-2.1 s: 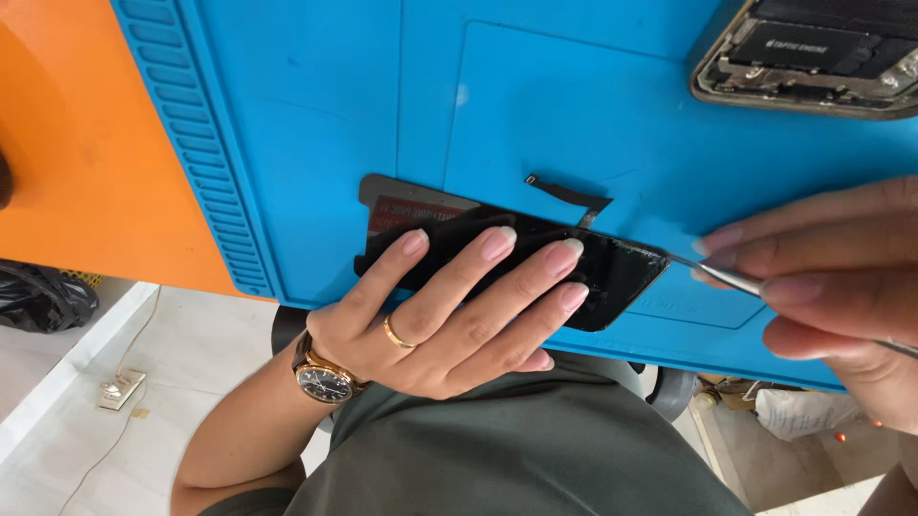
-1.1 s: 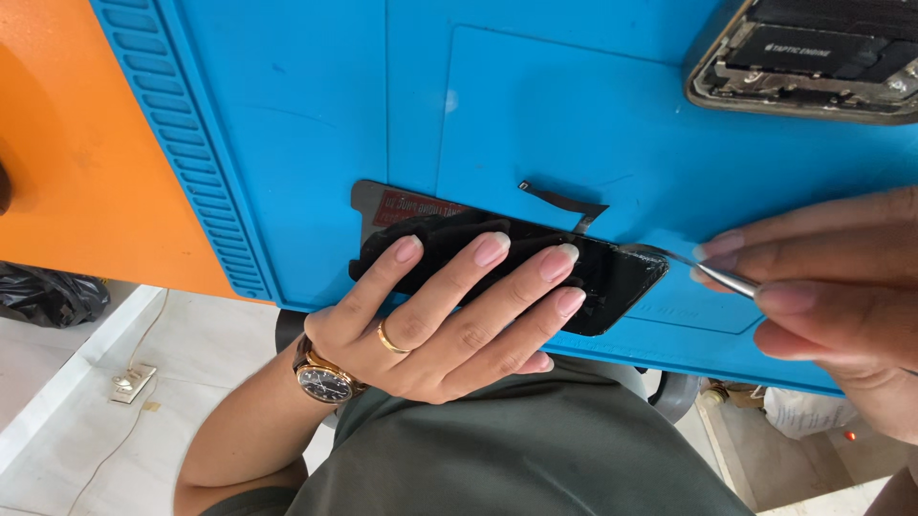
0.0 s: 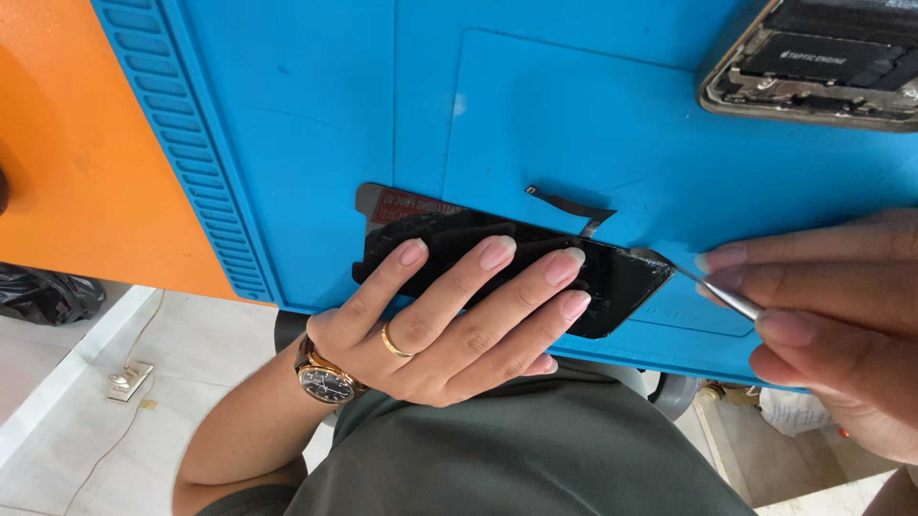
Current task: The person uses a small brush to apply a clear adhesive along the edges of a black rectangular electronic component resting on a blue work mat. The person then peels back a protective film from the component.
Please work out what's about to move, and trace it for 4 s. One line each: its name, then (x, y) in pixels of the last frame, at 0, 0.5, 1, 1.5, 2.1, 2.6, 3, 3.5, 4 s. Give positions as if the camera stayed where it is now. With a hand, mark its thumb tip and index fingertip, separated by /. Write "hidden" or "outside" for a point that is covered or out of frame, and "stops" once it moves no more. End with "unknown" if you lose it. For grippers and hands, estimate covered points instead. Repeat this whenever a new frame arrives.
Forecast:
metal scraper tool with flat blade: (746, 307) (749, 293) (751, 291) (752, 291) (760, 290) (760, 298) (755, 302) stops
right hand: (775, 345)/(738, 290) (779, 344)/(767, 308) (783, 332)/(737, 282) (773, 351)/(755, 302) (796, 342)/(769, 294) (792, 323)/(743, 274) (788, 327)/(736, 278) (780, 328)/(736, 279) (792, 325)/(735, 279)

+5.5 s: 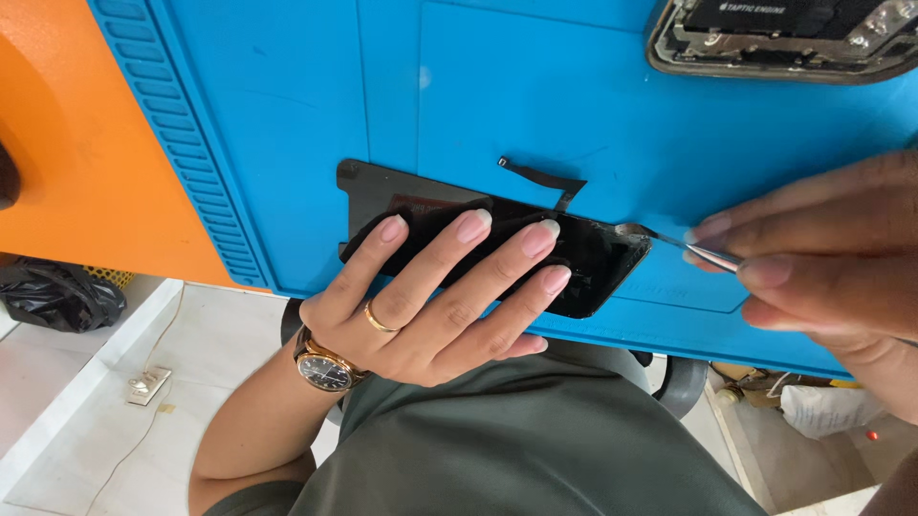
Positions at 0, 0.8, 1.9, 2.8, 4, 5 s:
metal scraper tool with flat blade: (732, 264) (736, 258) (735, 267) (743, 263) (744, 260) (767, 241)
right hand: (754, 319)/(734, 284) (761, 332)/(760, 288) (753, 324)/(743, 293) (766, 303)/(727, 255) (787, 352)/(762, 301) (767, 306)/(738, 255)

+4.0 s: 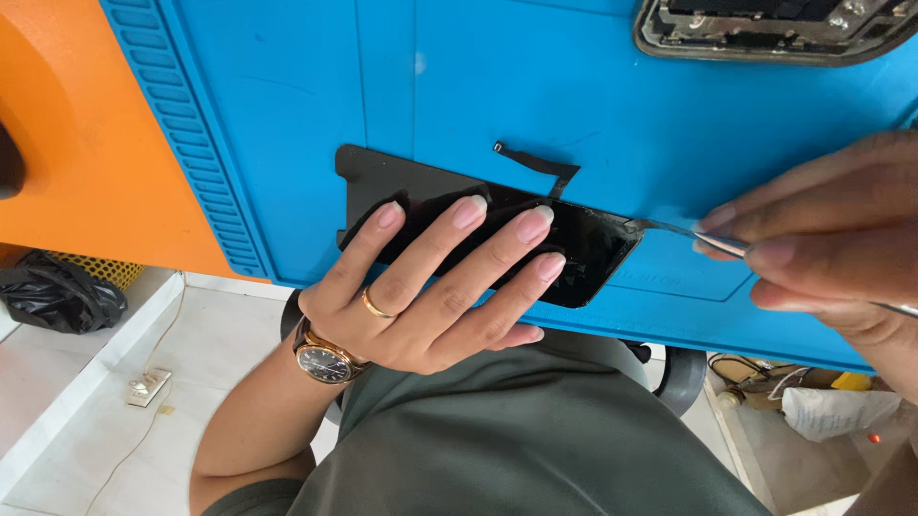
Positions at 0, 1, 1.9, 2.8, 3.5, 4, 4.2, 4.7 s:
metal scraper tool with flat blade: (737, 249) (762, 235) (782, 270) (751, 298) (753, 323) (750, 333) (748, 335) (748, 351)
right hand: (781, 340)/(755, 288) (762, 298)/(733, 249) (773, 332)/(730, 267) (762, 352)/(709, 276) (742, 389)/(713, 316) (735, 399)/(701, 328) (730, 394)/(705, 333) (712, 398)/(691, 359)

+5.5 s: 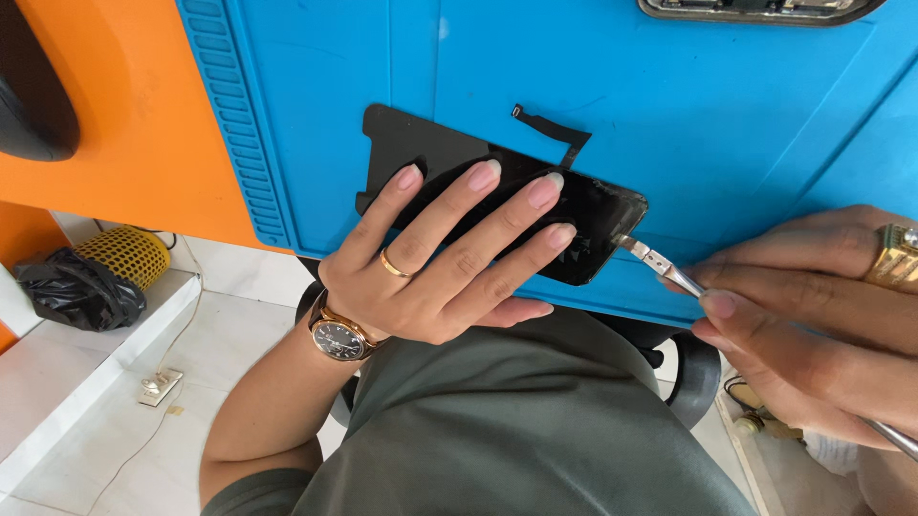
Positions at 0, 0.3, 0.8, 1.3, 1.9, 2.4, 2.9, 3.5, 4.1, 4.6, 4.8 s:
metal scraper tool with flat blade: (746, 322) (744, 328) (744, 334) (743, 333) (739, 342) (739, 352) (737, 360) (738, 370) (736, 375) (730, 382) (733, 383)
left hand: (554, 328)/(567, 233) (555, 329)/(567, 232) (556, 329)/(569, 234) (570, 282)/(583, 256) (566, 292)/(581, 252) (568, 291)/(581, 253) (567, 291)/(579, 252) (570, 289)/(582, 252) (564, 296)/(579, 253) stops
right hand: (698, 361)/(695, 328) (696, 361)/(692, 325) (684, 354)/(691, 329) (689, 358)/(689, 326) (676, 354)/(678, 336) (674, 359)/(676, 342) (667, 363)/(671, 345) (658, 364)/(665, 346) (660, 368)/(666, 347) (654, 365)/(659, 357) (657, 373)/(660, 354)

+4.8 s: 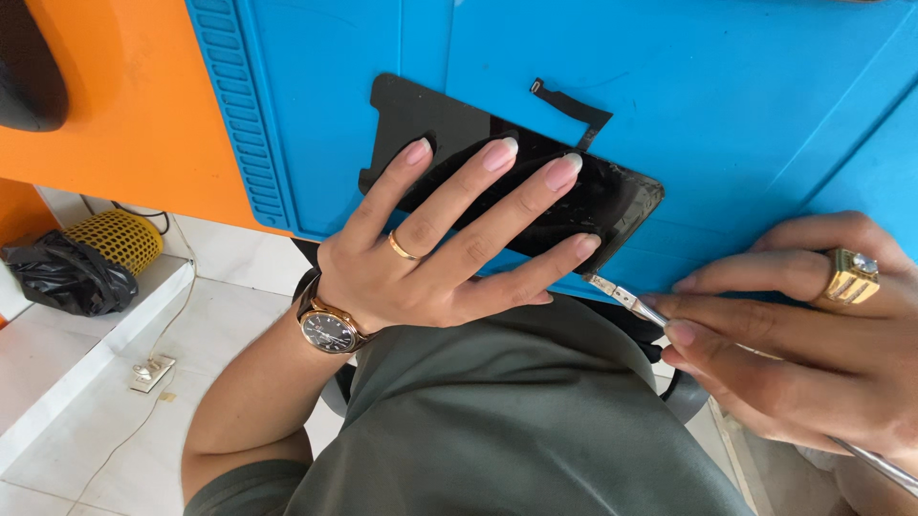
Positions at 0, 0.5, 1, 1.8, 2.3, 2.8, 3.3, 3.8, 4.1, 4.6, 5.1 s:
metal scraper tool with flat blade: (746, 376) (742, 401) (725, 434) (714, 439) (724, 435) (711, 429) (704, 429) (713, 424) (713, 426) (726, 426) (716, 421)
right hand: (667, 364)/(672, 345) (662, 365)/(671, 350) (664, 376)/(663, 365) (648, 369)/(648, 362) (655, 369)/(661, 364) (649, 372)/(657, 361) (645, 368)/(650, 356) (654, 368)/(663, 360) (652, 367)/(658, 359) (665, 364)/(672, 357) (659, 363)/(665, 354)

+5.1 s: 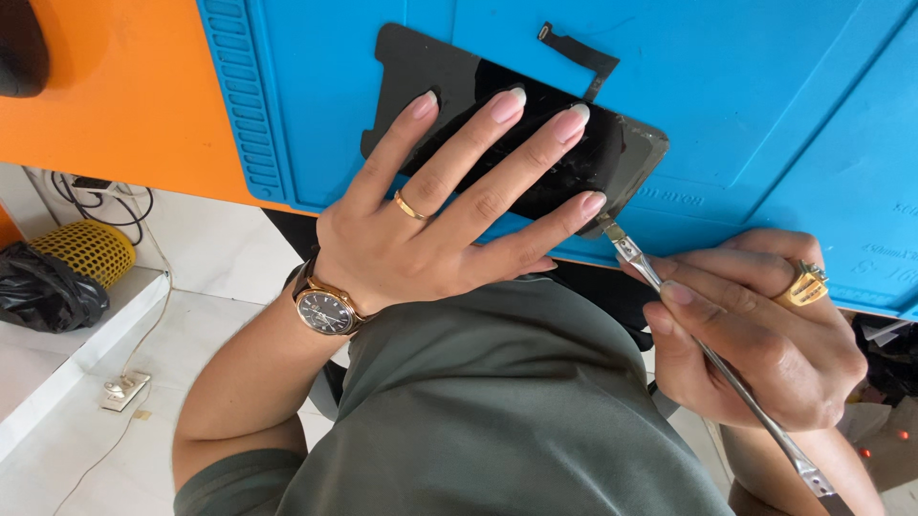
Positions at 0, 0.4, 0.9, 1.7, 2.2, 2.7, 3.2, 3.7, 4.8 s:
metal scraper tool with flat blade: (723, 367) (722, 363) (730, 362) (737, 358) (736, 355) (735, 353) (745, 349) (744, 344) (757, 340)
left hand: (585, 238)/(600, 198) (585, 228)/(601, 200) (584, 248)/(601, 199) (584, 250)/(601, 199) (584, 250)/(601, 199) (579, 253)/(601, 198) (582, 262)/(600, 197) (584, 256)/(603, 196) (579, 273)/(598, 196)
right hand: (664, 316)/(670, 308) (660, 315)/(670, 305) (673, 306)/(681, 306) (673, 306)/(683, 300) (668, 302)/(688, 295) (668, 289)/(678, 288) (685, 293)/(703, 293) (679, 282)/(697, 283) (694, 284)/(714, 282)

